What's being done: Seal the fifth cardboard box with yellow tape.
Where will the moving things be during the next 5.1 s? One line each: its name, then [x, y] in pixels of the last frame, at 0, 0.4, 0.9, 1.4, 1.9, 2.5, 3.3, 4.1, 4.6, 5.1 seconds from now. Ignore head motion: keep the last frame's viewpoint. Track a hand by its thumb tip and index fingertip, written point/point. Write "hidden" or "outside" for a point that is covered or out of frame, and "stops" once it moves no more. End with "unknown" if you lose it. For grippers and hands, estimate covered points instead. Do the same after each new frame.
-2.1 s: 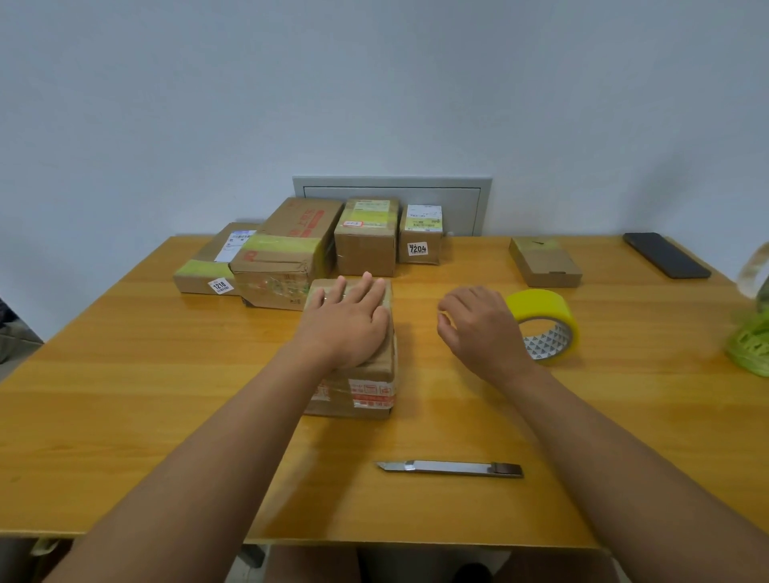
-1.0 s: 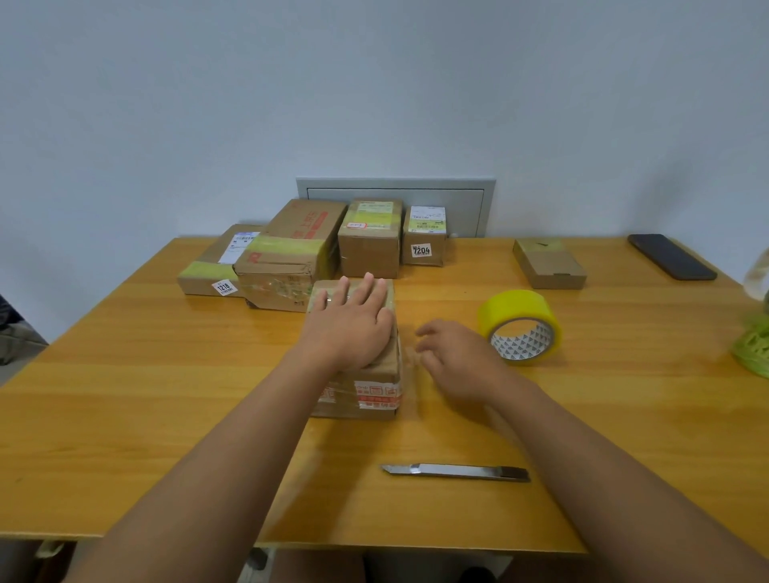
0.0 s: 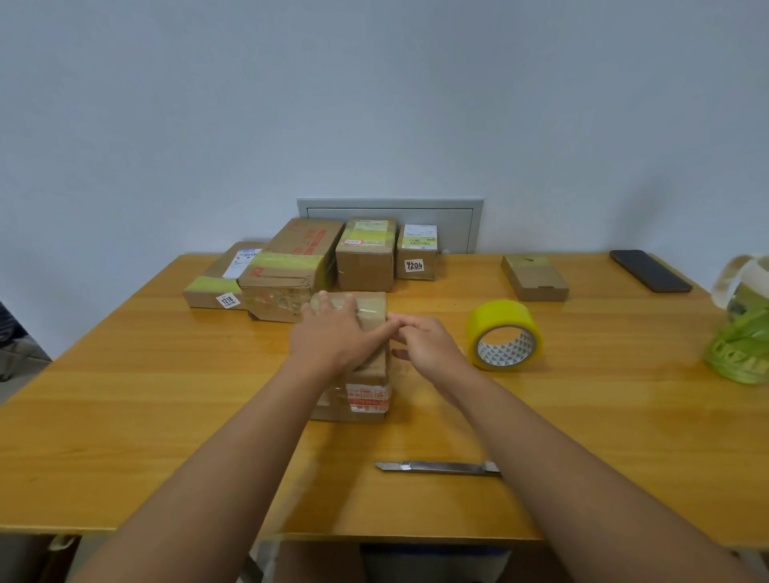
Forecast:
cardboard box with shipping label and 207 sticker: [348, 358] [333, 378] [360, 346] [352, 336] [352, 338] [346, 334] [354, 322] [362, 338] [365, 294] [466, 221]
left hand: [399, 321]/[353, 294] [349, 377]/[370, 326] [332, 349]/[363, 319] [360, 368]/[346, 311] [353, 385]/[346, 320] [349, 367]/[305, 297] [346, 345]/[317, 312] [367, 379]/[368, 316] [356, 359]/[362, 296] [447, 246]/[449, 201]
right hand: [401, 330]/[376, 318] [374, 327]/[381, 306] [369, 342]/[399, 327] [350, 368]/[345, 311] [350, 373]/[357, 314] [344, 366]/[355, 304] [349, 342]/[364, 292] [370, 382]/[382, 315] [375, 348]/[383, 283] [479, 252]/[488, 205]

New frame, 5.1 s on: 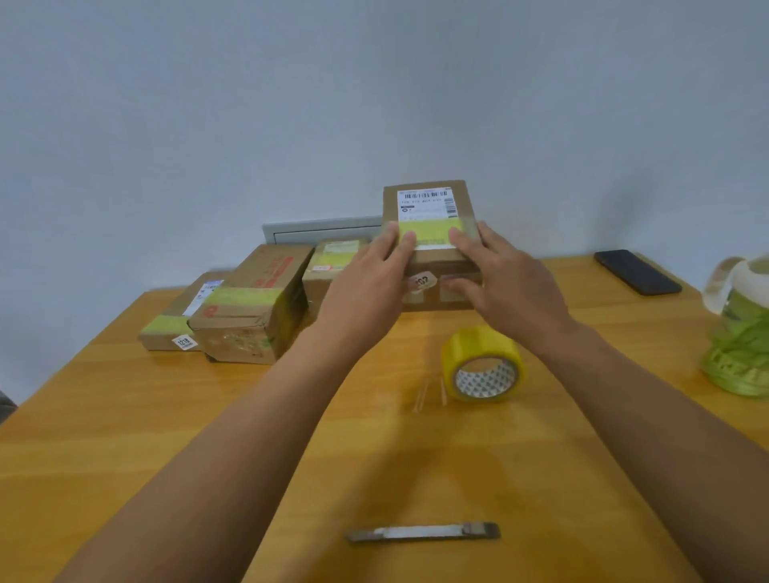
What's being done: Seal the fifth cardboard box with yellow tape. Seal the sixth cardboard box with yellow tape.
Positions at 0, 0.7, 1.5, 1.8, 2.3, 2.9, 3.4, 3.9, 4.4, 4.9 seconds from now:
cardboard box with shipping label and 207 sticker: [431, 244] [455, 275] [453, 266] stops
small flat cardboard box: hidden hidden [514, 290] [527, 262] [380, 364] [325, 445] [327, 440] [344, 411] stops
yellow tape roll: [483, 364] [483, 364] [483, 364] [483, 364] [483, 364] [483, 364] [483, 364] [473, 368] [462, 375] [450, 391]
metal utility knife: [425, 531] [425, 531] [425, 531] [425, 531] [425, 531] [410, 531] [437, 531] [444, 533] stops
left hand: [409, 276]/[408, 226] [443, 293]/[450, 260] [444, 280]/[447, 239] [468, 282]/[462, 243] [358, 387]/[344, 342] [290, 443]/[287, 419] [341, 445]/[334, 410] [368, 424]/[359, 393] [364, 403]/[358, 378] [408, 399]/[420, 379]
right hand: [446, 279]/[451, 226] [466, 294]/[472, 264] [497, 298]/[513, 283] [517, 277]/[541, 253] [356, 437]/[400, 396] [371, 528]/[367, 478] [421, 486]/[426, 467] [435, 358]/[444, 326] [435, 383]/[450, 356] [427, 400]/[442, 375]

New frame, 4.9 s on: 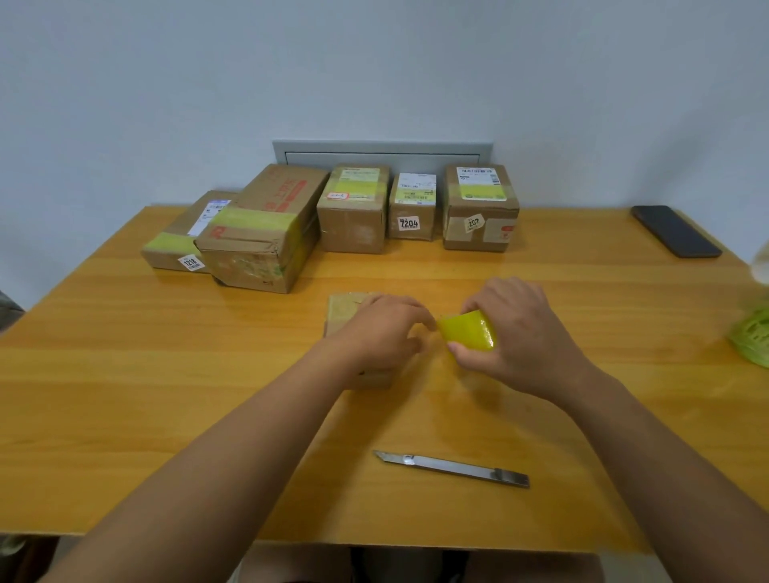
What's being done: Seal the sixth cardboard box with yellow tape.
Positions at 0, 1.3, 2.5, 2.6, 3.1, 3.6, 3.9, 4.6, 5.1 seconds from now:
yellow tape roll: [472, 337] [485, 300] [443, 298] stops
left hand: [425, 340]/[438, 321] [355, 315]/[359, 310] [333, 296]/[328, 287] [333, 297]/[328, 288] [334, 301]/[338, 298] [377, 331]/[351, 303] [386, 337]/[362, 290] [398, 350]/[376, 293] [398, 350]/[379, 294]
right hand: [450, 344]/[467, 319] [464, 297]/[482, 269] [412, 304]/[422, 264] [412, 303]/[421, 264] [412, 300]/[423, 256] [411, 294]/[411, 265] [409, 299]/[416, 261] [411, 309]/[412, 273] [424, 310]/[411, 270]

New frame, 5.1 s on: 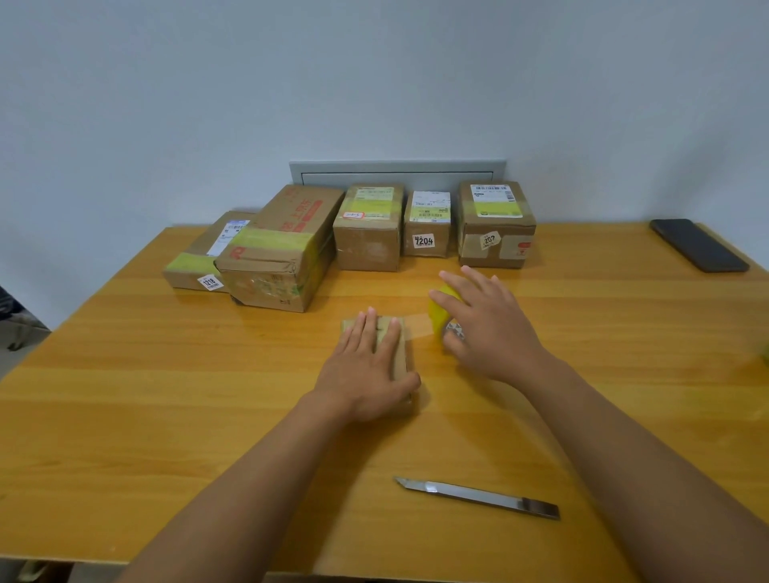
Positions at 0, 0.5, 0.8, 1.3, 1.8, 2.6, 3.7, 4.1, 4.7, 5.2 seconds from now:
small flat cardboard box: [375, 363] [375, 363] [375, 363] [378, 358] [367, 373] [369, 396] [354, 460] [352, 425] [370, 437] [341, 384]
yellow tape roll: [463, 315] [462, 315] [463, 313] [455, 313] [430, 333] [456, 402] [467, 524] [494, 509] [447, 399] [364, 323]
left hand: [416, 370]/[396, 313] [416, 367]/[404, 314] [421, 372]/[404, 315] [397, 358]/[382, 299] [384, 362]/[384, 318] [377, 447]/[371, 355] [346, 544]/[347, 450] [342, 497]/[357, 416] [351, 440]/[337, 379] [313, 368]/[319, 337]
right hand: [442, 330]/[428, 289] [441, 327]/[429, 286] [445, 324]/[429, 279] [479, 308]/[456, 259] [446, 335]/[443, 278] [474, 443]/[510, 363] outside/[528, 498] outside/[562, 481] [474, 450]/[497, 372] [379, 348]/[391, 288]

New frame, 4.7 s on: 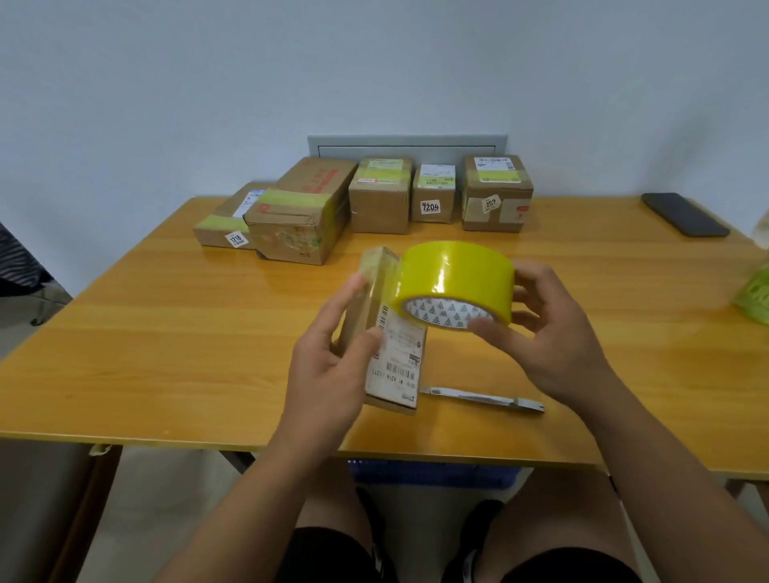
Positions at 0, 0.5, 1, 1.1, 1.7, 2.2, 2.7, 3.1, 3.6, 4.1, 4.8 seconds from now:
small flat cardboard box: [387, 333] [356, 319] [356, 322] [357, 323] [355, 314] [355, 316] [357, 316] [358, 319] [355, 317] [355, 324] [351, 330]
yellow tape roll: [452, 285] [379, 259] [361, 264] [360, 263] [413, 280] [423, 291] [422, 290] [421, 291] [420, 291] [416, 264] [366, 236]
left hand: [374, 323]/[365, 265] [334, 297]/[339, 274] [390, 333]/[338, 289] [384, 333]/[332, 290] [379, 328]/[335, 285] [380, 329]/[344, 274] [385, 322]/[357, 274] [385, 319]/[377, 272] [387, 322]/[386, 276] [382, 306]/[386, 264] [382, 303]/[375, 270]
right hand: [473, 321]/[492, 263] [392, 278]/[403, 230] [371, 286]/[383, 249] [370, 292]/[383, 254] [429, 292]/[422, 231] [437, 297]/[419, 242] [434, 296]/[418, 242] [433, 297]/[417, 242] [433, 298]/[419, 241] [429, 273]/[438, 201] [375, 262]/[397, 189]

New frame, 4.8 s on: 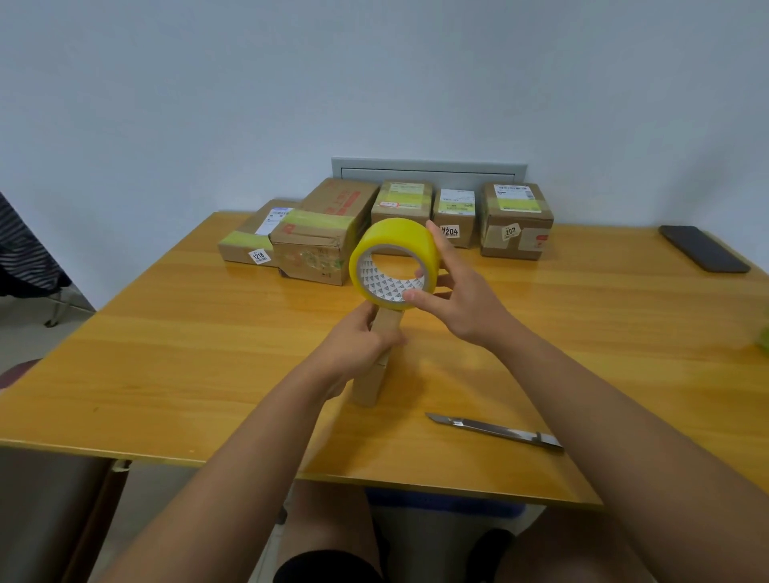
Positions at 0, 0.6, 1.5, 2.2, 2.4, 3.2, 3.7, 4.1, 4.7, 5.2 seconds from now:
small flat cardboard box: [375, 356] [379, 355] [379, 334] [380, 351] stops
yellow tape roll: [394, 264] [416, 269] [445, 283] [416, 302] [407, 301] [392, 299] [468, 332] stops
left hand: [408, 331]/[400, 297] [405, 322]/[410, 305] [373, 311]/[370, 305] [357, 314]/[362, 288] [357, 323]/[369, 293] [399, 365]/[356, 311] [399, 362]/[356, 312] [400, 365]/[371, 313] [406, 365]/[390, 307] [405, 364]/[403, 308]
right hand: [402, 291]/[426, 220] [423, 302]/[454, 227] [459, 302]/[478, 229] [429, 327]/[448, 256] [416, 327]/[434, 256] [400, 323]/[415, 251] [472, 330]/[460, 289] [465, 326]/[452, 287] stops

